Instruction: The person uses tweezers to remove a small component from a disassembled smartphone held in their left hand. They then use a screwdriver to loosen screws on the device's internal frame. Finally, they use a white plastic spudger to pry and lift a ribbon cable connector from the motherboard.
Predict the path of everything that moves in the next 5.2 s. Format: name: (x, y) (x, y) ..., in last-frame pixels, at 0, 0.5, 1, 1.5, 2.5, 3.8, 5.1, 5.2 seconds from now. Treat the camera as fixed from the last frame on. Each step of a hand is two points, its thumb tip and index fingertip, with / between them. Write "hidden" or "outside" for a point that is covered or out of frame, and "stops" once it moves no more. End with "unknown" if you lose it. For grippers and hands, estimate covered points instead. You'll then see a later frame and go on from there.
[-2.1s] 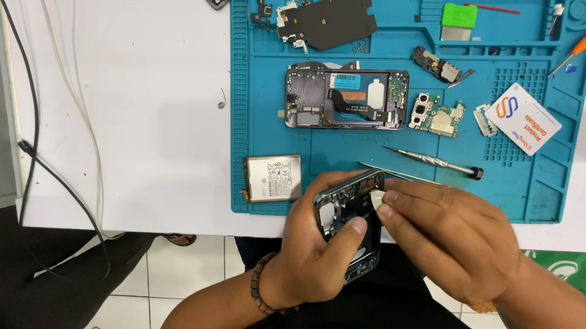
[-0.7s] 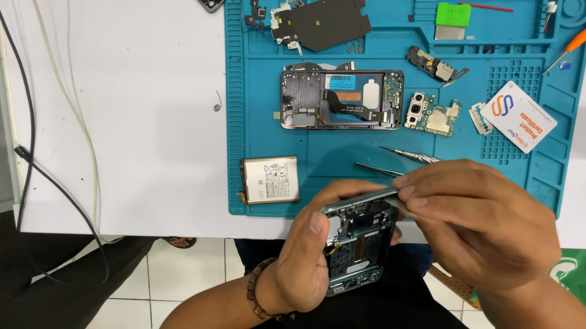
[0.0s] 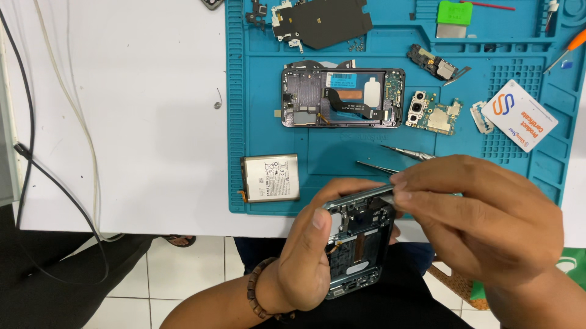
dark green smartphone frame: (359, 240) (360, 241) (360, 236) (360, 237) (359, 236) (359, 240) (350, 230) (351, 230)
thin triangular pry pick: (390, 199) (402, 191) (404, 197) (401, 197) (399, 196) (394, 191) (357, 211) (356, 211)
left hand: (325, 208)/(378, 189) (325, 197)/(383, 191) (320, 206)/(376, 186) (322, 225)/(376, 189) (317, 210)/(372, 186) (319, 215)/(371, 185) (351, 204)/(356, 172) (350, 204)/(353, 172)
right hand: (415, 208)/(400, 199) (412, 198)/(413, 182) (411, 198)/(425, 188) (405, 201)/(420, 195) (409, 198)/(422, 190) (403, 189)/(414, 188) (387, 229)/(368, 218) (387, 230)/(368, 218)

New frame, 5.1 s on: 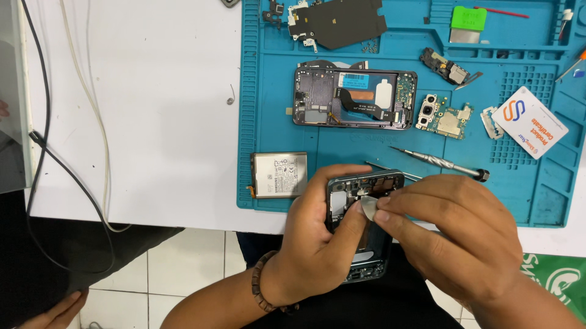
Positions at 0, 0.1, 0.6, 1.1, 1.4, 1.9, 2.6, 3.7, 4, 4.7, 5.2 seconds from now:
dark green smartphone frame: (362, 227) (362, 227) (359, 224) (359, 219) (359, 218) (357, 214) (359, 214) (359, 210) stops
thin triangular pry pick: (370, 207) (369, 208) (365, 201) (366, 196) (366, 192) (362, 190) (363, 189) (361, 182) stops
left hand: (363, 201)/(369, 170) (363, 202)/(366, 170) (358, 196)/(361, 168) (357, 191)/(365, 187) (357, 187)/(367, 180) (353, 184)/(363, 180) (357, 183)/(364, 182) (355, 177)/(364, 168) (353, 175)/(365, 164) (354, 178)/(363, 163) (356, 193)/(353, 139)
right hand: (400, 226)/(380, 215) (400, 227)/(380, 215) (387, 228)/(371, 212) (387, 236)/(371, 210) (373, 222)/(371, 211) (375, 219)/(368, 204) (375, 224)/(369, 205) (367, 214)/(363, 199) (367, 205)/(365, 195) (367, 202)/(363, 194) (380, 210)/(365, 190)

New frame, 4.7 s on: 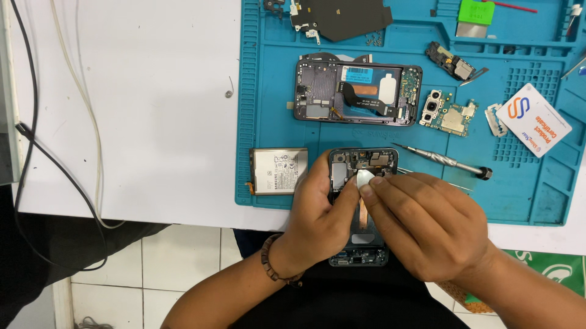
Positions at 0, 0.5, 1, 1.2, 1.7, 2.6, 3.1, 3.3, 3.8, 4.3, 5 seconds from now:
dark green smartphone frame: (362, 207) (366, 209) (368, 208) (368, 206) (368, 202) (364, 201) (365, 200) stops
thin triangular pry pick: (364, 179) (368, 178) (371, 179) (372, 178) (373, 174) (367, 174) (371, 173) stops
left hand: (358, 175)/(367, 159) (360, 190)/(357, 135) (368, 191)/(359, 142) (367, 189)/(360, 139) (368, 186)/(358, 137) (364, 171)/(372, 151) (364, 170)/(372, 158) (361, 168)/(367, 157) (360, 167)/(366, 157) (363, 163)/(366, 152) (361, 184)/(356, 130)
right hand: (372, 200)/(368, 191) (386, 208)/(370, 187) (398, 199)/(381, 188) (394, 193)/(381, 185) (388, 198)/(383, 186) (381, 202)/(371, 185) (382, 192)/(376, 178) (377, 191)/(371, 181) (370, 192)/(370, 183) (367, 193)/(370, 184) (385, 193)/(373, 175)

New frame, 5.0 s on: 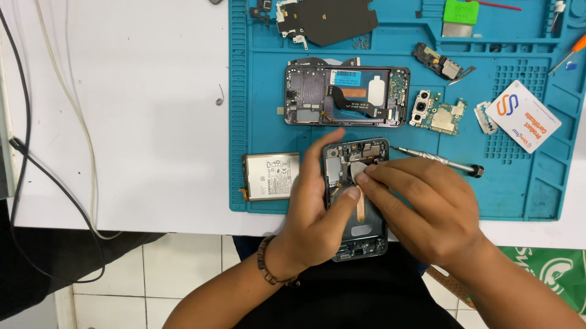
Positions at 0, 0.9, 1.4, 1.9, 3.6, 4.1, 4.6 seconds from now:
dark green smartphone frame: (358, 200) (322, 216) (350, 214) (368, 224) (371, 221) (375, 219) (375, 217)
thin triangular pry pick: (359, 172) (319, 188) (349, 182) (372, 188) (374, 188) (380, 185) (382, 186)
green spray can with red straw: hidden hidden hidden (517, 267) hidden outside outside
left hand: (351, 187)/(344, 133) (318, 198)/(283, 144) (345, 191)/(322, 140) (366, 196)/(345, 136) (372, 197)/(348, 142) (378, 193)/(357, 140) (379, 193)/(359, 140)

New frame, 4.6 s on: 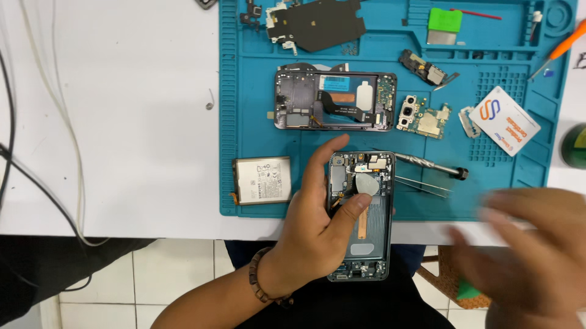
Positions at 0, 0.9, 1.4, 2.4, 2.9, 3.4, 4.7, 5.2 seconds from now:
dark green smartphone frame: (360, 216) (358, 209) (356, 203) (350, 200) (348, 199) (350, 198) (347, 205) (352, 207)
thin triangular pry pick: (367, 185) (360, 180) (360, 176) (355, 174) (351, 173) (354, 173) (352, 173) (359, 178)
left hand: (364, 192)/(345, 140) (346, 192)/(340, 142) (346, 179)/(341, 143) (339, 172)/(332, 143) (335, 172)/(333, 142) (338, 171)/(334, 143) (342, 176)/(338, 138) (345, 182)/(343, 140)
right hand: (450, 235)/(485, 212) (361, 195)/(370, 188) (368, 187)/(366, 181) (369, 197)/(360, 177) (360, 189)/(356, 177) (357, 185)/(362, 181) (368, 199)/(358, 177) (377, 198)/(367, 178)

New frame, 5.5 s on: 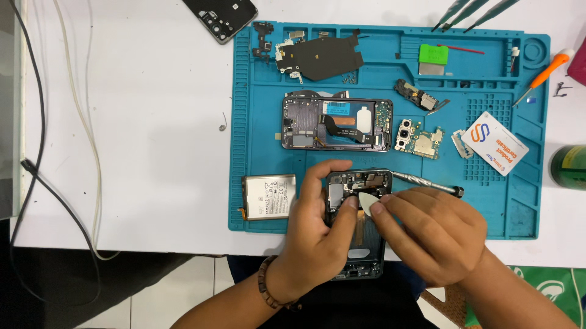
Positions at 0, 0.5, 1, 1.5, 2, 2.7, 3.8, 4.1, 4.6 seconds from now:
dark green smartphone frame: (357, 225) (352, 226) (352, 222) (358, 223) (359, 223) (356, 227) (362, 236) stops
thin triangular pry pick: (368, 203) (415, 185) (393, 183) (390, 185) (391, 183) (391, 183) (398, 210) (393, 210) (388, 208)
left hand: (352, 198)/(350, 167) (347, 196)/(345, 170) (343, 201)/(340, 168) (348, 213)/(338, 170) (352, 214)/(346, 179) (348, 208)/(346, 175) (354, 228)/(353, 189) (351, 231)/(352, 193) (353, 232)/(354, 196)
right hand: (392, 231)/(376, 208) (423, 188)/(429, 183) (403, 183)/(404, 172) (396, 184)/(406, 179) (395, 179)/(402, 183) (393, 180)/(401, 177) (415, 219)/(417, 218) (411, 223)/(409, 220) (428, 218)/(401, 207)

